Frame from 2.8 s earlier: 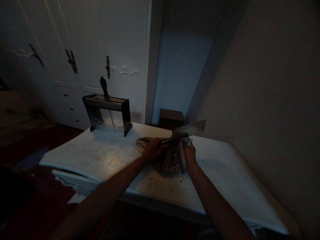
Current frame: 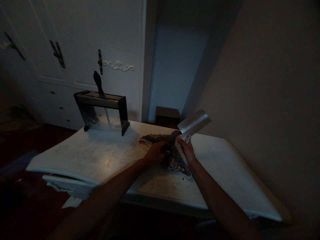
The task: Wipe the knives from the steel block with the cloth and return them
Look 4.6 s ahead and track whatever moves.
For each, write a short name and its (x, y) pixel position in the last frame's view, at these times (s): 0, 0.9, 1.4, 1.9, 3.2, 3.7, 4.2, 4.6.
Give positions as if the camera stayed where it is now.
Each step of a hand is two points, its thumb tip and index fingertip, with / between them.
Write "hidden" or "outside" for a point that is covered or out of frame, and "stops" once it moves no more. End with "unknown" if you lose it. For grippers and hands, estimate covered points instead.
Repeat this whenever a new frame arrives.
steel cleaver with black handle: (188, 127) (179, 122) (186, 125) (185, 132) (183, 135) (182, 136) (177, 134) (162, 137)
left hand: (169, 153)/(169, 148) (171, 155)/(167, 152) (169, 152)/(165, 149) (166, 153)/(164, 147) (164, 152)/(162, 150) (166, 149)/(165, 144) (164, 142)/(161, 139) (145, 140)/(143, 135)

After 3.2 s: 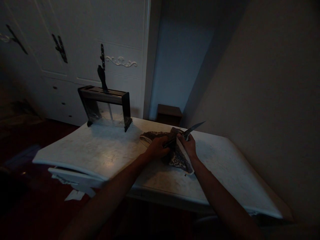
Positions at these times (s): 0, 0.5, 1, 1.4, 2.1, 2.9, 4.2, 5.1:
steel cleaver with black handle: (186, 133) (185, 133) (180, 131) (165, 134) (122, 104) hidden (91, 59) (103, 61)
brown patterned cloth: (175, 153) (176, 153) (173, 155) (172, 153) (170, 153) (169, 149) stops
left hand: (167, 149)/(165, 146) (168, 146)/(167, 141) (166, 139)/(164, 136) (149, 136)/(146, 131) (116, 82)/(105, 75) unknown

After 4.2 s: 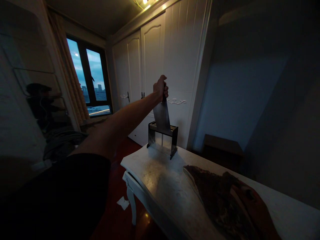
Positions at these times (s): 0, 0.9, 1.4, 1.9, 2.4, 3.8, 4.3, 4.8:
steel cleaver with black handle: (162, 109) (167, 109) (167, 110) (167, 116) (167, 120) (168, 137) stops
left hand: (167, 78)/(164, 84) (178, 79)/(174, 85) (177, 84)/(174, 89) (176, 92)/(173, 96) (173, 98)/(172, 102) (174, 114)/(174, 116) stops

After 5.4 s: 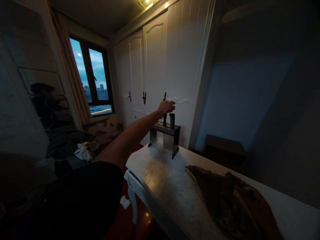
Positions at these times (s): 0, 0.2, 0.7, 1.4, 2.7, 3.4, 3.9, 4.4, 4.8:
honing steel rod with black handle: (165, 123) (165, 123) (165, 123) (164, 124) hidden (235, 141) (239, 176) (242, 189) (245, 202)
brown patterned cloth: (222, 198) (221, 199) (221, 199) (220, 197) (221, 198) (230, 202) (236, 204) (234, 203) (236, 208)
left hand: (174, 103)/(172, 104) (168, 102)/(166, 100) (166, 119)/(163, 115) (166, 118)/(164, 117) unknown

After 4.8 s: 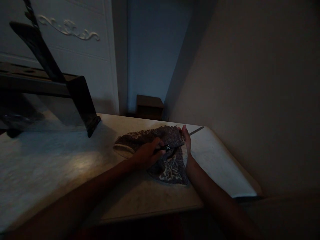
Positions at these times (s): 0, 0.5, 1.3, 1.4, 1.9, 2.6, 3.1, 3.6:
honing steel rod with black handle: (170, 146) (173, 144) (167, 139) (167, 139) (160, 135) (168, 132) (163, 130) (167, 134)
brown patterned cloth: (165, 155) (168, 154) (175, 149) (175, 148) (175, 149) (166, 155) (162, 159) (160, 162)
left hand: (164, 151)/(163, 147) (167, 148)/(163, 146) (150, 142)/(152, 138) (149, 141)/(152, 137) (138, 134)/(141, 131) (151, 140)/(148, 140) (150, 136)/(144, 143) (152, 142)/(149, 139)
right hand: (182, 125)/(176, 130) (189, 124)/(183, 128) (199, 128)/(195, 130) (199, 129)/(195, 130) (197, 127)/(193, 130) (171, 141)/(167, 138) (174, 148)/(168, 144) (159, 146)/(158, 137)

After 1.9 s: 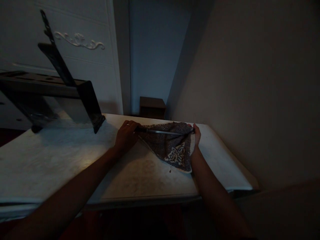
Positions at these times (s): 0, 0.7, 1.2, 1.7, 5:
honing steel rod with black handle: (158, 131) (165, 128) (160, 126) (164, 130) (172, 139)
brown patterned cloth: (173, 145) (161, 147) (158, 152) (157, 155) (159, 152)
left hand: (137, 130)/(140, 127) (148, 135)/(147, 136) (148, 131)/(143, 138) (150, 137)/(147, 135) (145, 135)/(146, 133)
right hand: (193, 124)/(190, 126) (165, 135)/(163, 133) (169, 142)/(164, 139) (157, 141)/(156, 133) (159, 139)/(160, 132)

